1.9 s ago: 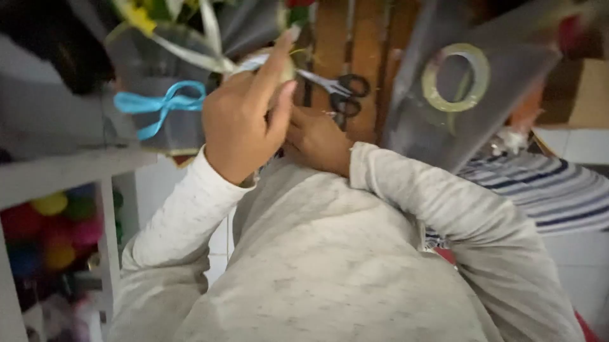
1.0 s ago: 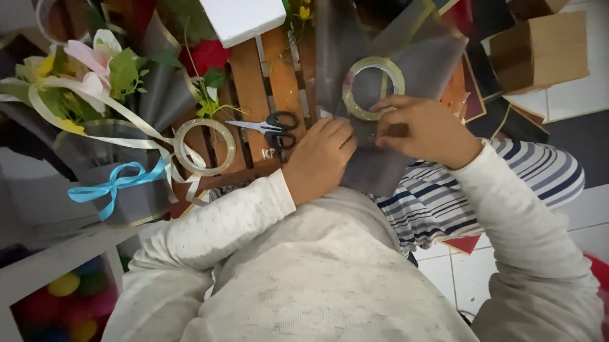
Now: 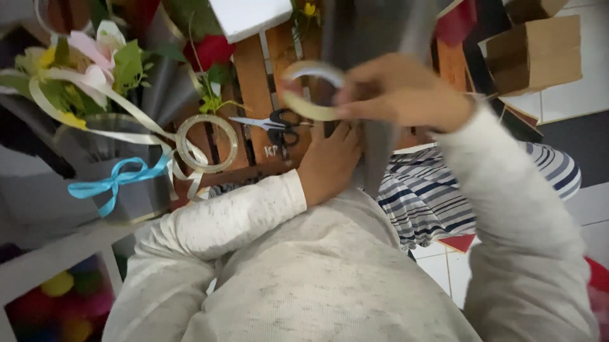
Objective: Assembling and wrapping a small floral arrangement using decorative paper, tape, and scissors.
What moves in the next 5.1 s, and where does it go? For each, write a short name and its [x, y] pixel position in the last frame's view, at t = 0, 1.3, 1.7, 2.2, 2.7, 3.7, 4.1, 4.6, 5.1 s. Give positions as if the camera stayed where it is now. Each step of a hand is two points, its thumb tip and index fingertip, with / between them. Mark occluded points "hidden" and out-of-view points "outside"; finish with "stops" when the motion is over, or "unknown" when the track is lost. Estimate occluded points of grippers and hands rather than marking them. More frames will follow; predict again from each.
clear tape roll: [315, 90] [248, 77] stops
grey gold-edged wrapping paper: [376, 57] [378, 80] [382, 84] [381, 92] [382, 94] [383, 95] [383, 99] [393, 90] [406, 69]
left hand: [356, 156]/[362, 135] [362, 153]/[369, 121] [367, 141]/[373, 129] [361, 118]/[377, 99] [360, 119]/[384, 83] [359, 117]/[383, 95] [357, 119]/[385, 94] [341, 119]/[330, 84] [344, 133]/[339, 103]
right hand: [347, 114]/[346, 111] [397, 85]/[403, 75] [395, 98]/[400, 95] [393, 103]/[397, 99] [386, 103]/[391, 97] [385, 129]/[385, 104] [391, 157]/[380, 134] [402, 150]/[429, 150] [404, 173]/[448, 120]

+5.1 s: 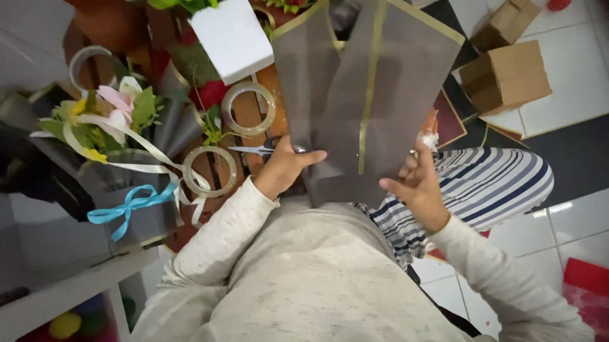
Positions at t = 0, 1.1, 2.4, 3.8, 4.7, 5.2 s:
grey gold-edged wrapping paper: [360, 100] [316, 125] [327, 154] [337, 116] [326, 0] [324, 1]
flower arrangement in white foam block: [228, 30] [228, 30] [276, 47] [333, 145] [319, 118] [327, 126]
left hand: [325, 157]/[318, 134] [295, 159]/[294, 142] [294, 161]/[294, 141] [332, 177]/[303, 139] [281, 164]/[271, 138] [289, 182]/[251, 105]
right hand: [378, 183]/[405, 136] [229, 49]/[221, 36] [291, 62]/[278, 15] [350, 177]/[376, 196] [312, 172]/[334, 119] [336, 177]/[342, 147]

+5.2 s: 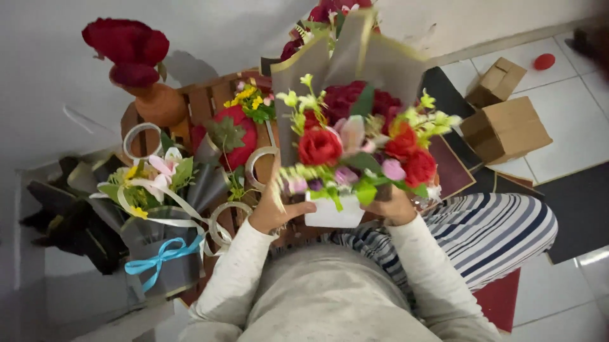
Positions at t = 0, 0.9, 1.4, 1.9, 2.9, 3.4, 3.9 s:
grey gold-edged wrapping paper: [347, 66] [321, 94] [317, 94] [297, 144] [309, 58] [328, 52] [340, 49]
flower arrangement in white foam block: [347, 163] [340, 172] [333, 159] [338, 144] [320, 148] [328, 145] [333, 121]
left hand: [315, 212]/[283, 146] [279, 141]/[272, 153] [275, 137]/[284, 132] [293, 138]/[293, 136] [310, 192]/[286, 164] [320, 187]/[302, 162] [331, 161]/[302, 136]
right hand: [357, 209]/[363, 182] [360, 212]/[372, 161] [334, 185]/[375, 136] [360, 152]/[357, 151] [333, 194]/[350, 158] [339, 182]/[347, 160] [338, 164]/[358, 140]

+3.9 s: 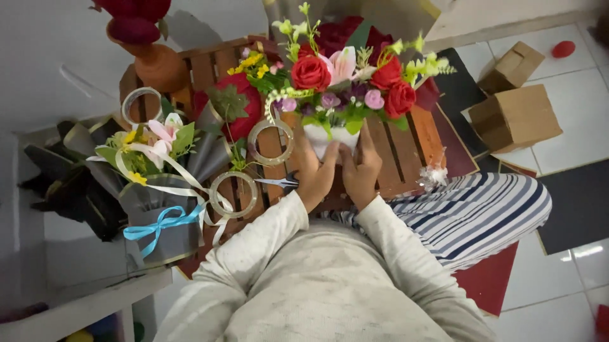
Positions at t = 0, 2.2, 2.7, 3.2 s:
grey gold-edged wrapping paper: [352, 19] [413, 57] [415, 59] [399, 42]
flower arrangement in white foam block: [341, 100] [343, 129] [346, 128] [335, 120]
left hand: [336, 142]/[307, 115] [342, 155]/[337, 130] [344, 154]/[343, 145] [339, 149]/[310, 123]

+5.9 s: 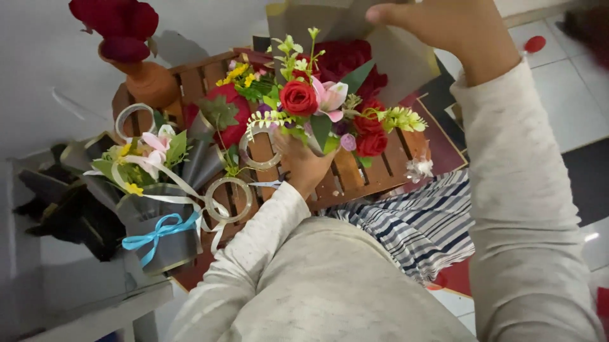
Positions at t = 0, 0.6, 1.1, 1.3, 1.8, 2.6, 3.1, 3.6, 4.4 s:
grey gold-edged wrapping paper: [366, 33] [371, 37] [366, 33] [363, 26] [332, 44] [298, 81] [311, 85] [313, 83] [370, 28]
flower arrangement in white foam block: [324, 114] [326, 116] [317, 109] [317, 107] [297, 91] [228, 62] [243, 64] [245, 63] [339, 102]
left hand: [339, 143]/[301, 115] [340, 144]/[290, 124] [336, 138]/[279, 124] [335, 142]/[282, 128] [340, 137]/[287, 104] [278, 141]/[307, 118] [286, 142]/[315, 111] [294, 153]/[321, 108] [345, 148]/[293, 123]
right hand: [379, 12]/outside [412, 58]/[434, 50] [417, 62]/[432, 43] [416, 65]/[430, 61] [414, 102]/[401, 86] [319, 98]/[338, 36] [372, 10]/[378, 4] [388, 15]/outside [320, 152]/[364, 123]

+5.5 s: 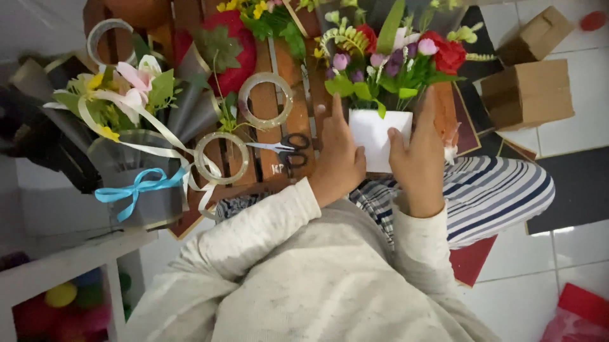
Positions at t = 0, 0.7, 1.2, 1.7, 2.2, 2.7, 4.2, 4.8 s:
clear tape roll: [221, 158] [233, 152] [238, 152] [249, 157] [249, 160] [256, 158] stops
grey gold-edged wrapping paper: [390, 48] [297, 118] stops
flower arrangement in white foam block: [383, 90] [353, 116] stops
left hand: [360, 148]/[336, 97] [254, 178]/[239, 154] [242, 178]/[242, 170] [259, 200]/[249, 186] [263, 197]/[259, 190] [261, 195]/[259, 188] [259, 195]/[256, 186] [250, 194]/[260, 187]
right hand: [390, 132]/[429, 89] [286, 177]/[283, 148] [258, 158]/[257, 131] [247, 173]/[246, 128] [266, 189]/[249, 174] [269, 193]/[250, 168] [270, 177]/[254, 167] [263, 167]/[254, 164]

